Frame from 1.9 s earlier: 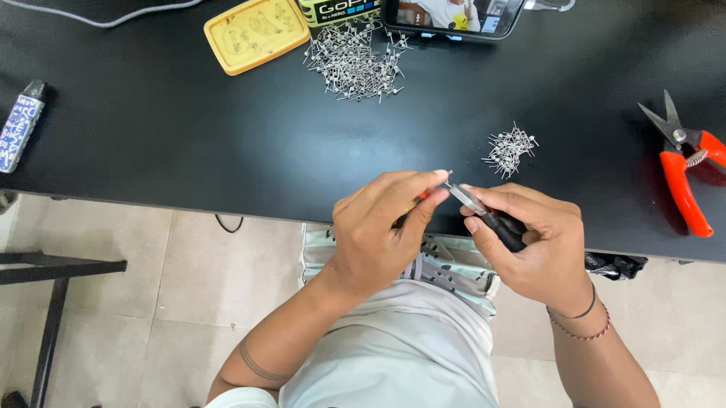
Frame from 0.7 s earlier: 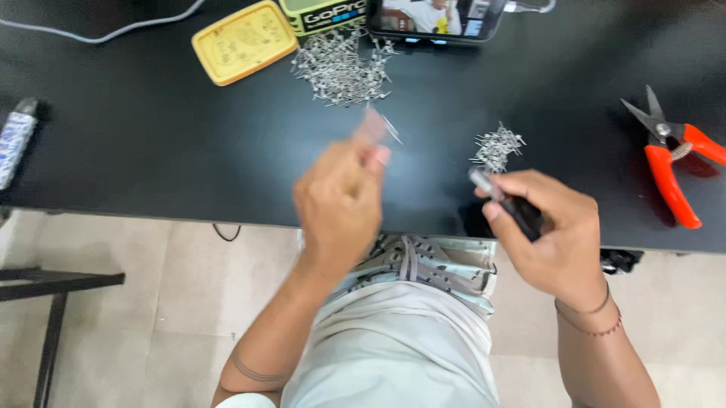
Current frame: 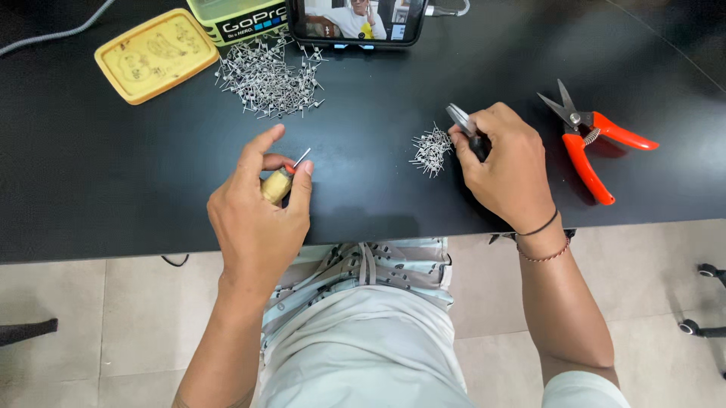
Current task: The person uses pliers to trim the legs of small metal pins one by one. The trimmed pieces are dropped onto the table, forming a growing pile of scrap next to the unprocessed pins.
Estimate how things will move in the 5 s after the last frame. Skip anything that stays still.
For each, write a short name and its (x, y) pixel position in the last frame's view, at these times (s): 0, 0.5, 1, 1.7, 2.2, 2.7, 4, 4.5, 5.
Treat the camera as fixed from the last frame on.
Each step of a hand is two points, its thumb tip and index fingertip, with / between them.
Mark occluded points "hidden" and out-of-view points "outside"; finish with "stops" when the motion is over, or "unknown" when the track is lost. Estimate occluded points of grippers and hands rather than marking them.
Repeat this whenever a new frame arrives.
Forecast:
black-handled pliers: (474, 136) (479, 136) (492, 193) (424, 222) (425, 227) (421, 225) (416, 218) (420, 220) (426, 222)
wooden-handled awl: (279, 182) (282, 184) (377, 237) (323, 222) (328, 224) (328, 224) (329, 210) (336, 206) (344, 217)
small metal pin: hidden hidden (431, 200) (365, 193) (375, 197) (373, 196) (361, 177) (366, 182) (378, 191)
left hand: (304, 164)/(280, 130) (307, 165)/(295, 145) (407, 228)/(417, 197) (359, 204)/(362, 187) (365, 202)/(379, 194) (363, 197)/(359, 201) (353, 188)/(353, 174) (355, 185)/(359, 174) (370, 200)/(369, 191)
right hand: (458, 132)/(471, 145) (463, 132)/(474, 144) (435, 197)/(451, 188) (406, 227)/(397, 185) (402, 228)/(397, 194) (403, 232)/(395, 195) (396, 224)/(389, 191) (401, 227)/(397, 195) (407, 227)/(398, 198)

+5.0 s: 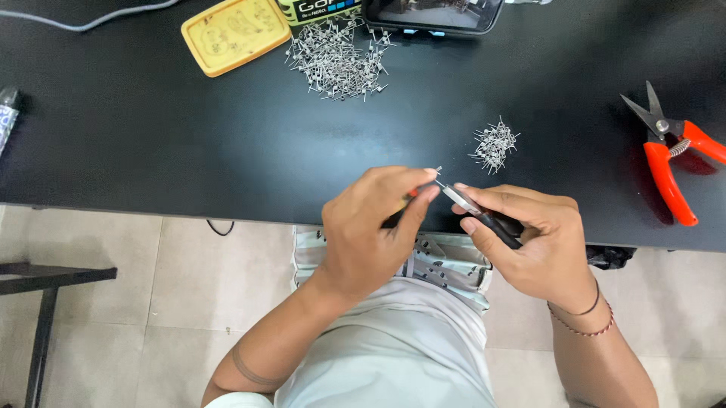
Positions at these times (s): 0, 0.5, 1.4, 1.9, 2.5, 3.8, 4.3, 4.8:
black-handled pliers: (483, 216) (488, 217) (489, 217) (520, 208) (521, 205) (480, 209) (482, 215) (498, 219)
wooden-handled awl: (402, 201) (392, 202) (394, 208) (385, 197) (390, 198) (383, 183) (386, 207) (383, 201)
small metal pin: (438, 179) (439, 178) (444, 182) (436, 172) (433, 170) (433, 163) (435, 180) (434, 178)
left hand: (430, 186)/(431, 177) (433, 196)/(428, 174) (437, 194)/(439, 171) (424, 179)/(430, 173) (429, 192)/(428, 169) (423, 171)/(424, 159) (427, 195)/(433, 173) (422, 182)/(430, 177)
right hand: (461, 220)/(456, 189) (465, 217)/(461, 189) (468, 218)/(464, 191) (497, 208)/(494, 176) (498, 201)/(497, 181) (456, 214)/(455, 186) (458, 214)/(456, 189) (474, 219)/(469, 187)

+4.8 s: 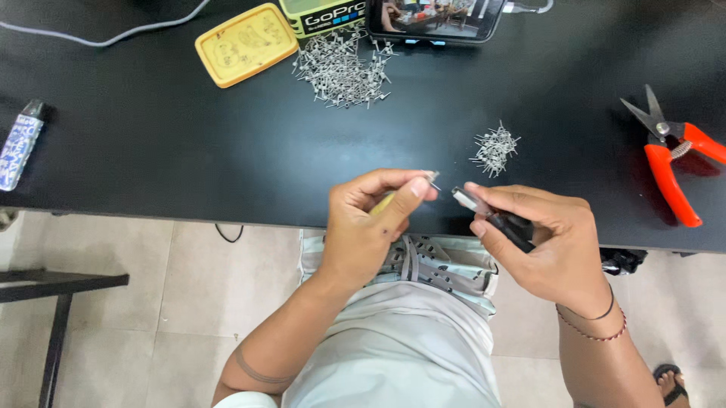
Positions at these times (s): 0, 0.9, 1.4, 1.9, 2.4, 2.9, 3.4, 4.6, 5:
black-handled pliers: (496, 220) (533, 186) (540, 193) (512, 214) (485, 217) (476, 214) (483, 216) (485, 215) (476, 213)
wooden-handled awl: (385, 203) (356, 174) (429, 221) (414, 215) (383, 202) stops
small metal pin: hidden hidden (488, 187) (465, 191) (422, 178) (428, 181) (427, 180) (423, 178) (422, 170)
left hand: (421, 184)/(430, 180) (386, 160)/(377, 130) (461, 214)/(477, 180) (456, 205)/(466, 183) (417, 188)/(420, 174) (421, 193)/(423, 185) (420, 190)/(423, 183) (411, 180)/(425, 171) (420, 193)/(423, 172)
right hand: (473, 220)/(467, 189) (513, 181)/(519, 188) (493, 184)/(498, 185) (467, 197)/(476, 196) (470, 216)/(469, 189) (453, 209)/(456, 184) (460, 215)/(462, 184) (465, 216)/(466, 184) (455, 211)/(455, 189)

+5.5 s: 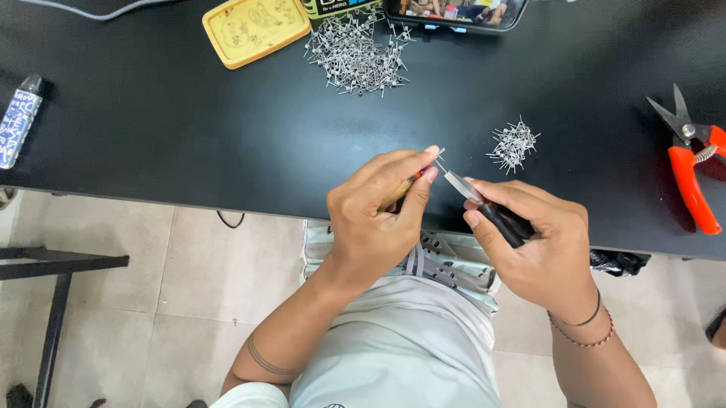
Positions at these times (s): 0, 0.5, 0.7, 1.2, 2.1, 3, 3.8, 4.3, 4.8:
black-handled pliers: (488, 209) (491, 216) (492, 219) (495, 218) (498, 224) (575, 190) (540, 194) (549, 198) (499, 219)
wooden-handled awl: (400, 190) (408, 187) (392, 196) (414, 199) (414, 227) (361, 155) (374, 170) (432, 220) (395, 202)
small metal pin: (439, 161) (441, 165) (440, 175) (448, 177) (453, 190) hidden hidden hidden hidden
small metal pin: hidden hidden hidden hidden hidden hidden hidden (493, 185) (441, 179)
left hand: (427, 170)/(433, 153) (427, 171)/(435, 159) (428, 188)/(437, 171) (438, 188)/(443, 174) (436, 196)/(452, 191) (385, 139)/(348, 71) (405, 161)/(400, 128) (476, 211)/(488, 186) (436, 187)/(442, 167)
right hand: (466, 212)/(467, 186) (472, 220)/(469, 195) (473, 224)/(469, 199) (476, 221)/(470, 200) (478, 225)/(475, 209) (562, 190)/(554, 187) (520, 186)/(524, 187) (489, 187)/(501, 184) (478, 224)/(475, 184)

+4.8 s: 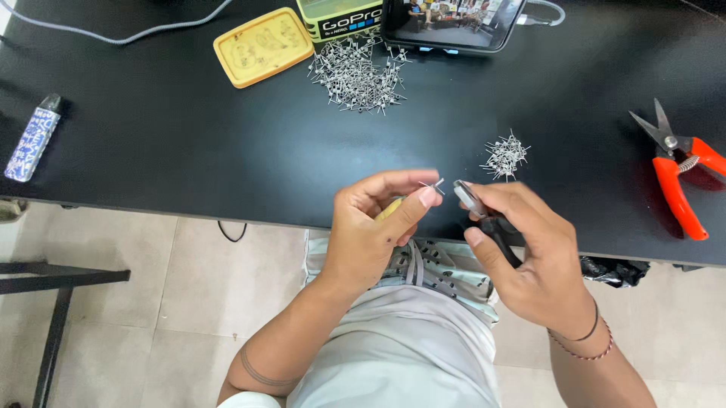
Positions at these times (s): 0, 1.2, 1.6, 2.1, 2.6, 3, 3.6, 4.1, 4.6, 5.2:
black-handled pliers: (489, 223) (490, 228) (487, 223) (481, 219) (486, 222) (500, 230) (503, 233) (507, 226) (515, 227) (550, 238)
wooden-handled awl: (391, 209) (386, 207) (387, 204) (391, 205) (398, 194) (398, 227) (405, 236) (407, 227) (409, 217) (403, 213)
small metal pin: (434, 186) (431, 192) (428, 174) (435, 177) (431, 174) (440, 193) (445, 199) (452, 191) (453, 193) (445, 188)
left hand: (430, 193)/(435, 175) (422, 190)/(418, 172) (425, 201)/(426, 173) (427, 190)/(433, 169) (421, 180)/(420, 164) (422, 202)/(437, 194) (427, 209)/(442, 196) (443, 201)/(448, 189) (451, 208)/(450, 179) (437, 192)/(445, 188)
right hand: (469, 228)/(466, 190) (467, 231)/(466, 197) (459, 222)/(461, 192) (458, 222)/(457, 190) (463, 225)/(462, 194) (468, 230)/(467, 203) (468, 233)/(468, 206) (473, 229)/(469, 202) (476, 227)/(476, 201) (499, 226)/(495, 204)

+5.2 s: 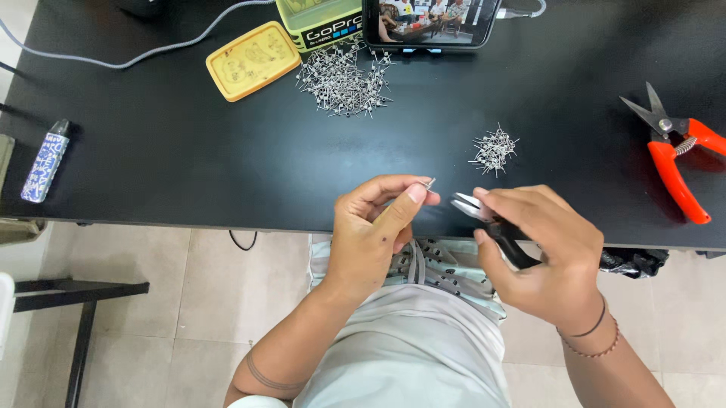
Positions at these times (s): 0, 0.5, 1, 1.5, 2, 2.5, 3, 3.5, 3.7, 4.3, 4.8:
black-handled pliers: (497, 227) (475, 224) (475, 228) (477, 224) (583, 188) (596, 193) stops
wooden-handled awl: (388, 213) (388, 212) (381, 217) (379, 221) (385, 220) (379, 205) (416, 205) (401, 205) (398, 203) (340, 147) (356, 173)
red-handled snips: (677, 143) (677, 143) (677, 143) (677, 143) (677, 143) (691, 139) (490, 226) (432, 228) (433, 226) (537, 223) (716, 156)
small metal pin: (428, 186) (431, 187) (421, 187) (418, 187) (399, 176) (379, 152) (420, 153) (435, 161) (436, 160) (388, 137) (359, 123)
left hand: (419, 190)/(429, 186) (420, 191)/(429, 184) (413, 195)/(418, 186) (409, 197)/(413, 187) (390, 187)/(393, 175) (375, 166)/(375, 158) (416, 170)/(418, 153) (423, 178)/(427, 164) (426, 178)/(429, 165) (358, 129)/(332, 74) (365, 172)/(373, 161)
right hand: (483, 221)/(476, 199) (466, 208)/(461, 195) (463, 207)/(464, 197) (468, 204)/(467, 195) (586, 178)/(601, 154) (666, 151)/(704, 115) (500, 251)/(462, 210) (439, 242)/(425, 230) (440, 243)/(432, 238) (550, 241)/(518, 200) (685, 161)/outside

